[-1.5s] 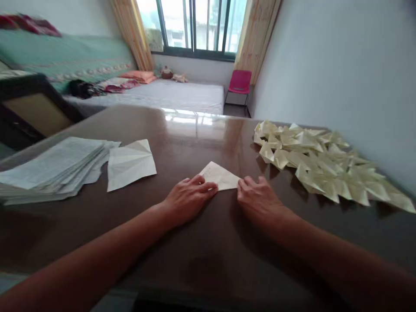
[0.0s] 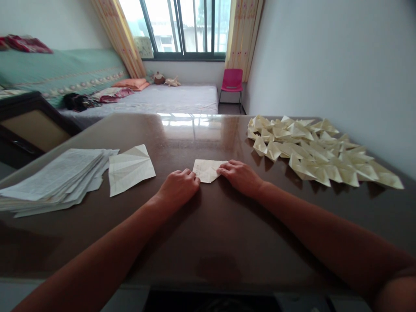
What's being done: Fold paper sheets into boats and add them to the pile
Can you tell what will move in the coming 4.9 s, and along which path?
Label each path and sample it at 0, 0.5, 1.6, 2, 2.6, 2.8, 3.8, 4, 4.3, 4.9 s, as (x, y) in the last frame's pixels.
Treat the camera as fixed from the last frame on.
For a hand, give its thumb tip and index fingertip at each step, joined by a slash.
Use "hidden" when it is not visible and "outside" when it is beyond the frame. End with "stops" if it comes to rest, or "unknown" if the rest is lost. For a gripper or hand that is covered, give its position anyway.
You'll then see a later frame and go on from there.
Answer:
cream folded paper boat in progress: (208, 171) (211, 184) (214, 182) (216, 180) (216, 180) (216, 180) (217, 179) (217, 179) (214, 181) (222, 183)
left hand: (191, 182)/(192, 185) (206, 205)/(212, 197) (209, 196)/(212, 198) (213, 183)/(207, 187) (213, 181)/(210, 185) (214, 181)/(210, 185) (212, 186)/(211, 187) (208, 192)/(215, 187) (211, 194)/(220, 188) (221, 203)/(216, 185)
right hand: (224, 175)/(218, 173) (220, 183)/(217, 181) (221, 183)/(218, 184) (223, 188)/(221, 188) (222, 188)/(222, 188) (224, 188)/(219, 187) (233, 193)/(222, 197) (231, 193)/(222, 197) (223, 175)/(214, 171) (226, 186)/(221, 176)

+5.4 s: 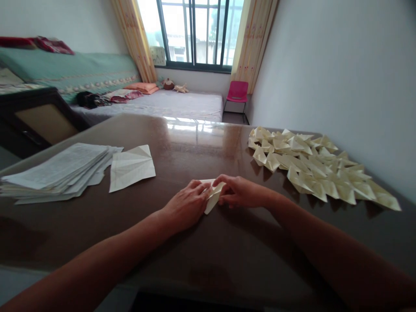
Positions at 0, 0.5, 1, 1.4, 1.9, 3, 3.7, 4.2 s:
cream folded paper boat in progress: (213, 194) (209, 189) (210, 188) (210, 188) (213, 187) (210, 187) (209, 175) (211, 179)
left hand: (209, 201)/(217, 190) (199, 195)/(210, 192) (203, 188)/(201, 193) (201, 184)/(200, 184) (204, 195)/(211, 188) (192, 194)/(191, 198) (212, 189)/(215, 180) (207, 178)/(204, 185)
right hand: (221, 202)/(214, 192) (226, 194)/(213, 189) (219, 185)/(218, 188) (218, 181)/(220, 182) (221, 178)/(219, 179) (225, 184)/(226, 182) (218, 182)/(218, 175) (221, 181)/(217, 170)

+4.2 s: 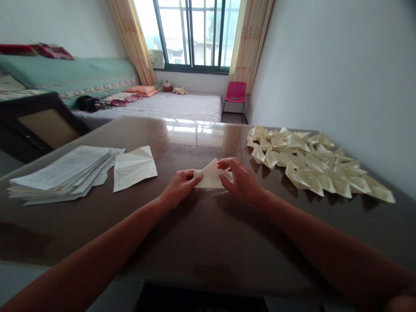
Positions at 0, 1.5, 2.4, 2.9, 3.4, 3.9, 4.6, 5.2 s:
cream folded paper boat in progress: (211, 176) (215, 179) (216, 178) (217, 177) (220, 177) (225, 176) stops
left hand: (207, 176)/(204, 183) (204, 181)/(206, 180) (205, 187)/(216, 180) (205, 192)/(215, 184) (217, 184)/(211, 187) (224, 183)/(223, 185) (226, 183)/(226, 179) (222, 179)/(227, 173)
right hand: (221, 178)/(217, 167) (229, 175)/(229, 175) (229, 178)/(226, 178) (235, 187)/(230, 182) (230, 180)/(230, 175) (235, 173)/(231, 172) (238, 183)/(230, 184) (230, 179)/(229, 175)

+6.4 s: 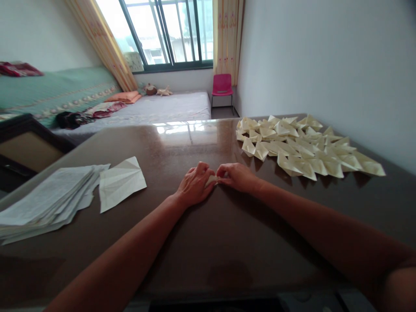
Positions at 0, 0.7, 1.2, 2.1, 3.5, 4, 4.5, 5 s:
left hand: (215, 183)/(214, 176) (216, 182)/(215, 179) (214, 180)/(215, 179) (218, 187)/(221, 183) (208, 183)/(215, 179) (216, 179)/(215, 174) stops
right hand: (219, 180)/(219, 178) (222, 177)/(221, 179) (221, 181)/(218, 182) (221, 180)/(230, 191) (221, 174)/(220, 176) (220, 175)/(220, 175) (220, 174)/(219, 174) (221, 174)/(214, 174)

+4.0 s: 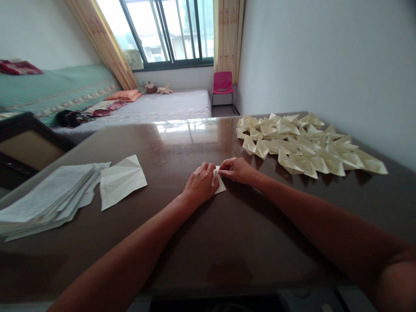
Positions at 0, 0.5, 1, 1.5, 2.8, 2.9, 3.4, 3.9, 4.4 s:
cream folded paper boat in progress: (218, 182) (217, 182) (217, 182) (218, 183) (218, 189) (219, 189) (222, 191) stops
left hand: (216, 177)/(216, 172) (214, 176)/(215, 172) (213, 176)/(214, 172) (215, 175)/(214, 177) (207, 179)/(207, 170) (207, 179)/(206, 172) (208, 184)/(207, 178) (211, 177)/(210, 179) (215, 175)/(212, 178)
right hand: (221, 173)/(221, 174) (220, 172)/(219, 172) (221, 172)/(215, 172) (229, 176)/(213, 179) (215, 181)/(208, 171) (216, 181)/(208, 170) (213, 186)/(213, 181) (214, 184)/(214, 177) (213, 179)/(214, 182)

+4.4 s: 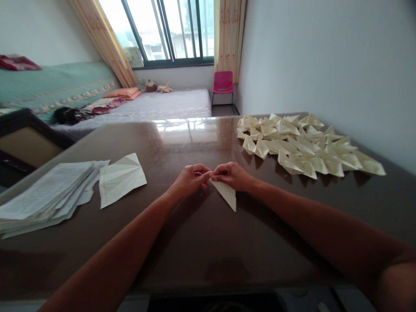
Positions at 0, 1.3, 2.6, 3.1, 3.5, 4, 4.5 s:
cream folded paper boat in progress: (224, 190) (220, 178) (216, 178) stops
left hand: (215, 174)/(212, 177) (219, 179)/(220, 177) (205, 179)/(209, 177) (211, 182)/(211, 183) (215, 185)/(212, 184) stops
right hand: (213, 178)/(214, 181) (215, 164)/(215, 170) (223, 174)/(220, 172) (228, 177)/(221, 176) (222, 172)/(208, 169) (215, 183)/(207, 170) (224, 189)/(220, 185)

